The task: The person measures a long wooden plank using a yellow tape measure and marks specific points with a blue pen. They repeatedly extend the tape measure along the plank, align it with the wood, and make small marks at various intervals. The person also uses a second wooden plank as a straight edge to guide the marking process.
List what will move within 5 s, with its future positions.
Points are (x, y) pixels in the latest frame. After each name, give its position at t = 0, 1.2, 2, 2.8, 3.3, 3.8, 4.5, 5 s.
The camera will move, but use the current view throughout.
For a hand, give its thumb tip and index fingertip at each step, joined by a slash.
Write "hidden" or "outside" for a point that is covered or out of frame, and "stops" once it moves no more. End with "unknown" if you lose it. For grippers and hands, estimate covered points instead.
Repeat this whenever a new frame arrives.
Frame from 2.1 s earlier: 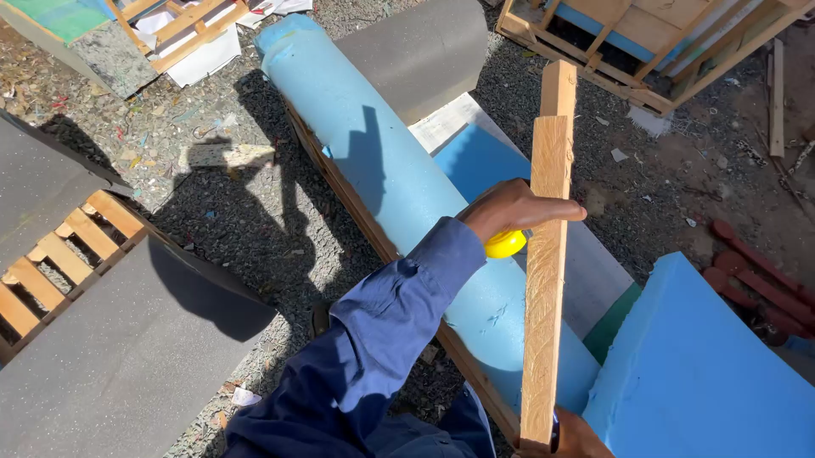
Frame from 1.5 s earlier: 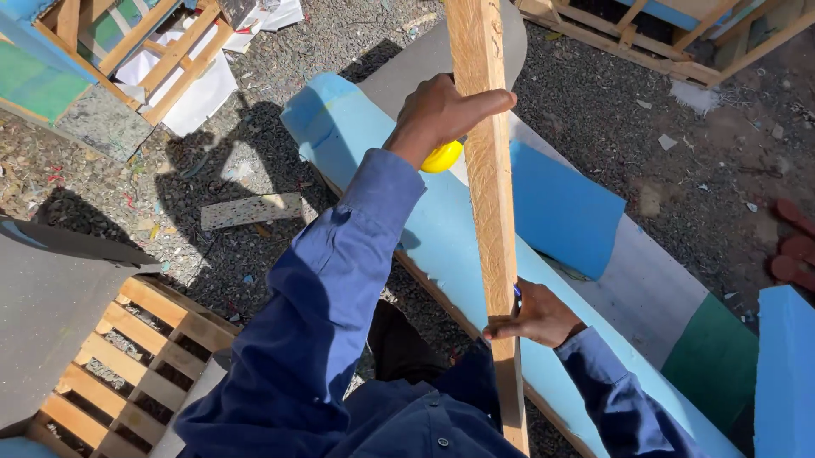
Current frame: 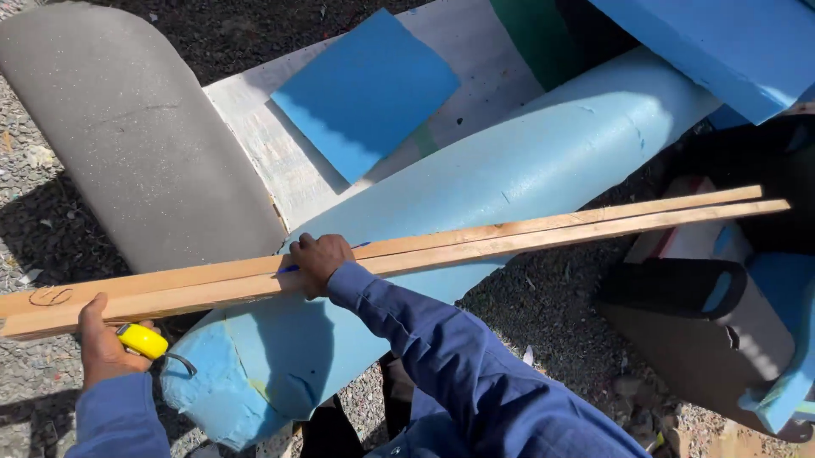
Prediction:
long wooden plank: (382, 266) (379, 227) (423, 197) (403, 203) (401, 274) (436, 234) (406, 276) (397, 278)
long wooden plank with knots: (363, 253) (357, 212) (411, 181) (397, 157) stops
yellow tape measure: (143, 341) (214, 280) (290, 272) hidden hidden hidden hidden hidden
blue pen: (318, 258) (461, 208) (445, 209) (452, 203) (446, 266) (498, 217) (451, 252) (442, 246)
left hand: (101, 291)/(115, 302) (172, 229)/(165, 238) (273, 227)/(281, 252) (281, 252)/(271, 230) (301, 343)/(278, 316) (346, 313)/(316, 294) (339, 338)/(319, 324) (329, 332)/(314, 318)
right hand: (305, 298)/(298, 253) (448, 225)/(447, 202) (428, 217)/(420, 190) (444, 196)/(432, 190) (452, 260)/(436, 250) (495, 207)/(474, 201) (470, 248)/(451, 240) (451, 259)/(445, 240)

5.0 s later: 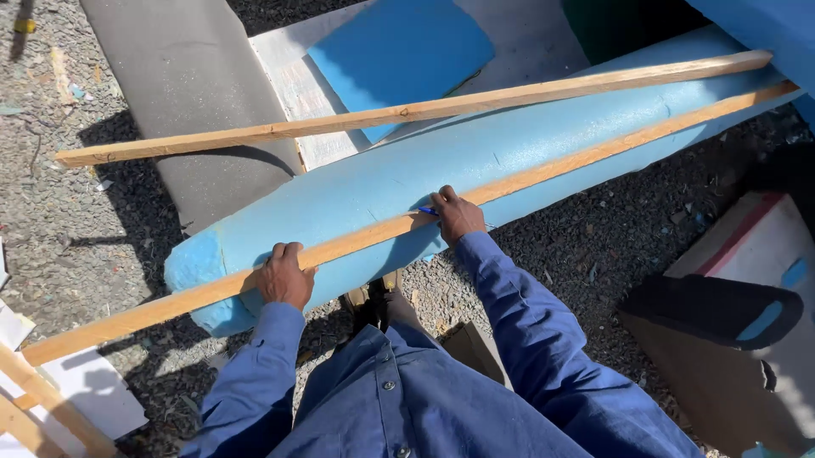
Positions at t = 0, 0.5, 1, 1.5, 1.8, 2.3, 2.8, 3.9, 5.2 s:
long wooden plank: (382, 232) (381, 220) (305, 233) (279, 309) (293, 329) (301, 354) (314, 345) (348, 223) (356, 214)
yellow tape measure: hidden (288, 299) (267, 362) (348, 412) outside outside (329, 457) (324, 323) (339, 289)
blue pen: (433, 210) (435, 211) (405, 258) (315, 393) (306, 388) (317, 311) (328, 337) (453, 207) (483, 177)
left hand: (310, 267)/(299, 252) (297, 265)/(293, 243) (248, 328)/(228, 303) (262, 431)/(301, 396) outside outside outside (277, 294)/(278, 283) (331, 242)/(329, 255)
right hand: (440, 224)/(436, 204) (436, 231)/(437, 201) (408, 280)/(413, 250) (342, 409)/(314, 385) (319, 396)/(297, 384) (327, 318)/(308, 305) (335, 339)/(326, 330) (449, 216)/(449, 200) (477, 196)/(482, 165)

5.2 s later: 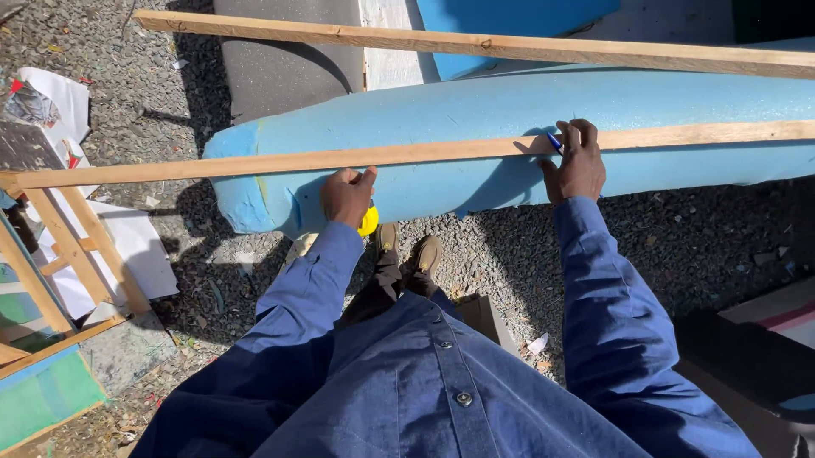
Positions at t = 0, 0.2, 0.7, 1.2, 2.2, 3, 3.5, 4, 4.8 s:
yellow tape measure: (368, 220) (365, 217) (425, 239) (337, 229) (409, 171) (414, 159) (379, 160) stops
blue pen: (555, 142) (546, 144) (467, 190) (729, 227) (771, 142) (650, 180) (562, 179) (528, 186) (515, 162)
left hand: (372, 170)/(368, 183) (373, 165)/(367, 173) (513, 197)/(476, 158) (373, 215)/(364, 224) (434, 156)/(427, 162) (429, 151)/(424, 148) (392, 154)/(388, 152) stops
right hand: (541, 163)/(558, 128) (532, 160)/(553, 126) (432, 209)/(433, 208) (736, 189)/(732, 188) (762, 128)/(749, 135) (672, 157)/(636, 158) (536, 155)/(549, 169) (495, 174)/(497, 175) (481, 149)/(480, 146)

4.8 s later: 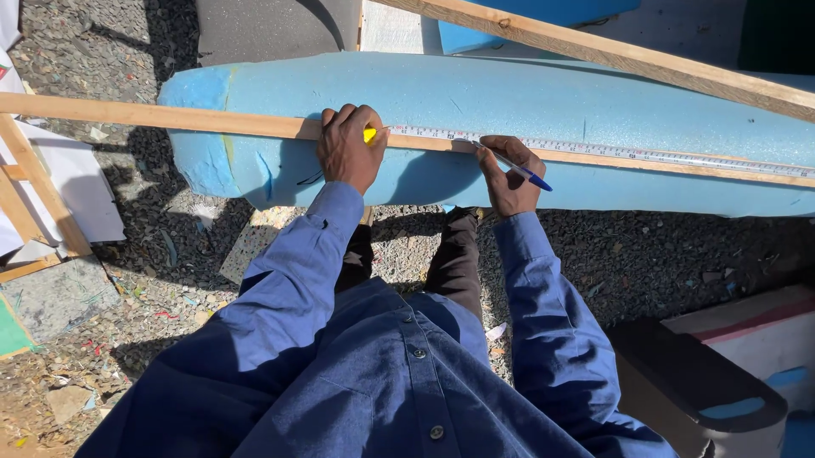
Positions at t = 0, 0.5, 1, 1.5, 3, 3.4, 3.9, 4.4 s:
blue pen: (516, 168) (527, 163) (526, 162) (526, 163) (530, 157) stops
left hand: (382, 134)/(376, 133) (384, 132)/(377, 132) (388, 132)/(375, 134) (388, 129)/(374, 132) (389, 123)/(376, 127) stops

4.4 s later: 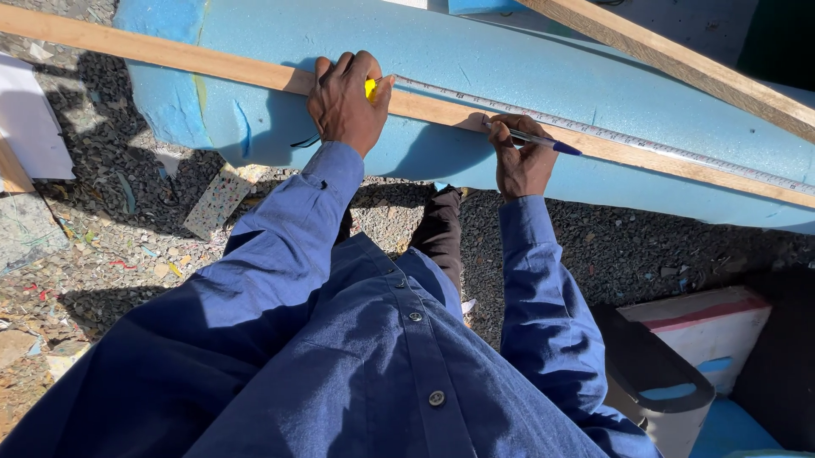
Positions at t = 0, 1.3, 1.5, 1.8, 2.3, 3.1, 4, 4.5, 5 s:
blue pen: (537, 140) (535, 144) (534, 143) (537, 143) (538, 139) (539, 139) (538, 140) (536, 141) (577, 159)
right hand: (496, 120)/(491, 126) (493, 126)/(487, 131) (495, 122)/(491, 123) (493, 128)/(489, 130) (500, 113)/(496, 111) (497, 117)/(491, 126) (497, 128)/(494, 126) (498, 134)/(491, 138) (571, 127)/(536, 118)

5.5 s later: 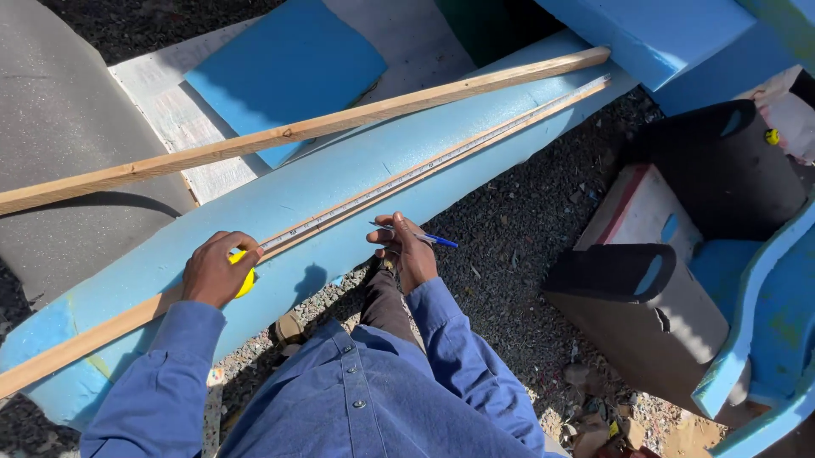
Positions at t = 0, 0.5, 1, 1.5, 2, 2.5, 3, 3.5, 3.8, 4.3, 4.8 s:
long wooden plank: (267, 251) (267, 251) (267, 251) (267, 251) (267, 251) (262, 248) (266, 251) (266, 251) (277, 239) (302, 225) (336, 214)
yellow tape measure: (241, 272) (245, 268) (253, 256) (253, 247) (327, 276) (245, 318) (196, 329) (177, 311) (166, 301) (203, 278) hidden
blue pen: (420, 237) (415, 241) (429, 247) (428, 249) (396, 242) (359, 228) (337, 221) (342, 217) (353, 208) (377, 194) (408, 185)
left hand: (252, 252)/(257, 248) (257, 244)/(261, 242) (260, 246)/(259, 246) (262, 244)/(262, 246) (344, 244)/(350, 253) (252, 285)/(260, 297) (192, 298)/(193, 288) (185, 301)/(164, 288) (194, 289)/(172, 276) (228, 270)/(208, 257) (267, 256)/(249, 246)
right hand: (396, 214)/(377, 220) (394, 221)/(379, 226) (406, 226)/(392, 230) (404, 227)/(393, 233) (381, 222)/(386, 225) (348, 229)/(358, 197) (350, 214)/(330, 205) (356, 211)/(335, 199) (368, 205)/(345, 190) (387, 186)/(372, 179) (412, 183)/(404, 170)

